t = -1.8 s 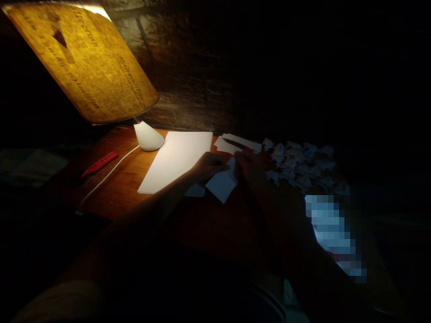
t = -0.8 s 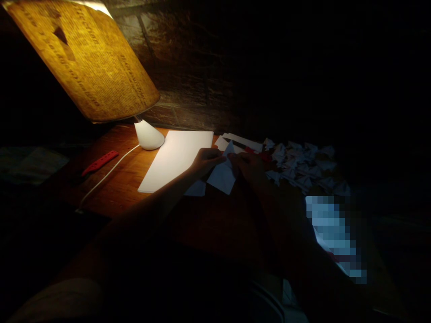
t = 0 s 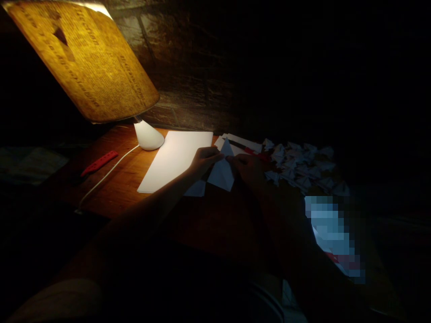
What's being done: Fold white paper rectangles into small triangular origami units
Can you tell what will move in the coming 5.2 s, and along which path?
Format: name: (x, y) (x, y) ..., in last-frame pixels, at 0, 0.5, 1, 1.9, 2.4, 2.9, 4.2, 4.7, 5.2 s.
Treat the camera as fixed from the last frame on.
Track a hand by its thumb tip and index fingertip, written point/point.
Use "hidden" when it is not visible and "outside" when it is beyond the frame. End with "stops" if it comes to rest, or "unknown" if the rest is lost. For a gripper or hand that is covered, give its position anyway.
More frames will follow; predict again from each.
partly folded white paper: (223, 170) (221, 167) (221, 167) (216, 157) (217, 163) (221, 173) (223, 181) stops
left hand: (226, 156)/(216, 162) (223, 154)/(214, 159) (223, 152)/(214, 157) (216, 145)/(206, 152) (221, 150)/(211, 155) (226, 157)/(215, 161) (223, 152)/(214, 158) (221, 146)/(212, 156) (223, 149)/(216, 158)
right hand: (225, 154)/(235, 168) (227, 154)/(234, 168) (226, 154)/(234, 168) (228, 155)/(235, 167) (228, 158)/(233, 167) (223, 160)/(228, 166) (218, 170)/(220, 171) (219, 170)/(217, 168) (220, 168)/(219, 167)

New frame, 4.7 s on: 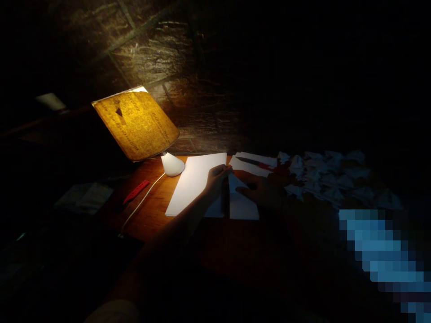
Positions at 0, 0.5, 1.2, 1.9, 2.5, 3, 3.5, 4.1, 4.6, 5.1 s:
left hand: (235, 167)/(228, 176) (237, 169)/(232, 178) (241, 176)/(237, 178) (242, 178)/(235, 181) (240, 178)/(234, 180) (233, 172)/(228, 175) (240, 172)/(233, 178) (244, 178)/(236, 180) (244, 177)/(235, 179) (241, 175)/(233, 178)
right hand: (236, 189)/(235, 187) (237, 187)/(236, 186) (238, 182)/(244, 188) (240, 182)/(246, 189) (242, 183)/(247, 188) (240, 183)/(248, 189) (241, 181)/(248, 186) stops

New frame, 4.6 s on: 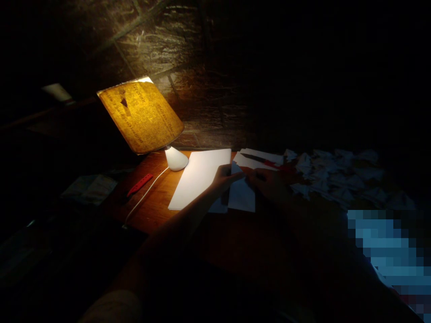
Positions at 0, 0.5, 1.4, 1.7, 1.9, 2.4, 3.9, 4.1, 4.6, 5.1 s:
partly folded white paper: (241, 191) (241, 190) (239, 186) (239, 185) (239, 186) (248, 183) (242, 196) stops
left hand: (248, 174)/(239, 176) (246, 171)/(237, 174) (242, 168)/(235, 169) (241, 167)/(234, 170) (242, 168)/(235, 171) (246, 170)/(233, 177) (237, 170)/(231, 172) (235, 168)/(228, 171) (234, 165)/(228, 169) (248, 174)/(240, 176)
right hand: (245, 176)/(251, 182) (247, 176)/(251, 181) (248, 176)/(251, 180) (247, 177)/(251, 181) (247, 174)/(250, 180) (250, 168)/(255, 176) (242, 179)/(252, 187) (243, 179)/(251, 186) (242, 180)/(251, 186) (246, 179)/(251, 185)

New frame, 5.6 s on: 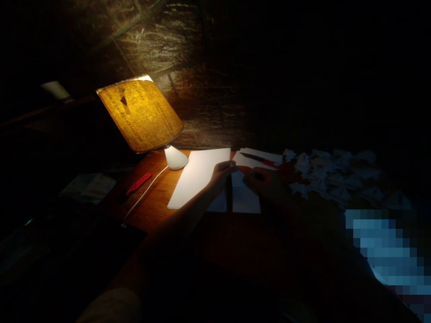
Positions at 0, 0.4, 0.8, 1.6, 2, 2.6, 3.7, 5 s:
partly folded white paper: (244, 194) (240, 188) (240, 187) (242, 179) (240, 180) (238, 181) (243, 187) (247, 186)
left hand: (241, 168)/(235, 171) (233, 162)/(227, 167) (231, 159)/(229, 166) (234, 162)/(240, 160) (234, 162)/(242, 160) (235, 160)/(240, 165) (242, 169)/(241, 168) (248, 179)/(255, 168)
right hand: (243, 177)/(250, 182) (245, 176)/(250, 181) (246, 177)/(252, 181) (251, 171)/(254, 177) (248, 173)/(252, 179) (243, 174)/(247, 182) (241, 175)/(246, 180) (256, 169)/(257, 165)

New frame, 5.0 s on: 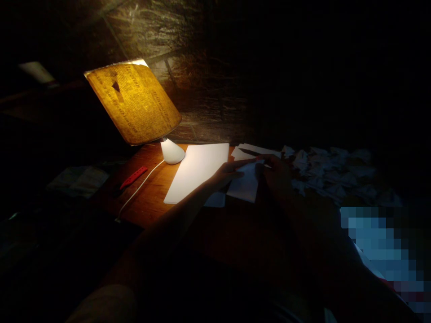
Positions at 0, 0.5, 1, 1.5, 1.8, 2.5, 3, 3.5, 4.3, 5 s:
partly folded white paper: (245, 181) (242, 182) (240, 184) (242, 181) (246, 176) (248, 173) (246, 175) (243, 179) (243, 190) (243, 195)
left hand: (247, 175)/(254, 163) (249, 177)/(252, 166) (248, 169)/(249, 165) (245, 166)/(241, 159) (241, 159)/(238, 168) (243, 161)/(232, 172) (243, 162)/(235, 172) (247, 166)/(238, 175) (247, 167)/(236, 173) (240, 164)/(233, 170)
right hand: (255, 165)/(256, 161) (257, 159)/(253, 161) (245, 167)/(249, 166) (246, 169)/(252, 173) (250, 165)/(255, 168) (252, 163)/(259, 167) (250, 164)/(255, 168) (250, 162)/(250, 170) (241, 177)/(251, 183) (238, 181)/(250, 186)

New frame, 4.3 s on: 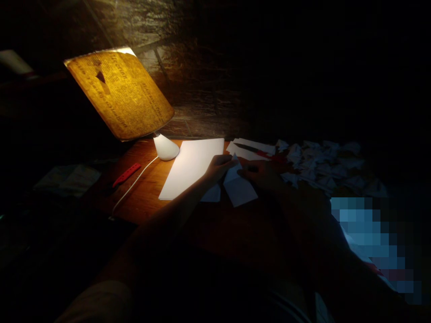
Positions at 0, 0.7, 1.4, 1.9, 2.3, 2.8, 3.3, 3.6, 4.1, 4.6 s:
partly folded white paper: (238, 184) (238, 189) (239, 189) (240, 189) (239, 185) (237, 182) (238, 182) (238, 182) (237, 193) (237, 193)
left hand: (241, 161)/(230, 168) (235, 159)/(227, 164) (228, 152)/(223, 159) (233, 159)/(227, 163) (242, 159)/(232, 166) (243, 165)/(238, 167) (241, 160)/(234, 166) (241, 159)/(229, 167) (248, 170)/(232, 177) (249, 172)/(233, 179)
right hand: (235, 171)/(245, 177) (233, 175)/(244, 180) (235, 176)/(246, 181) (234, 175)/(245, 179) (236, 172)/(247, 177) (236, 172)/(245, 176) (236, 169)/(245, 175) (237, 170)/(245, 174) (239, 164)/(247, 170) (241, 163)/(249, 170)

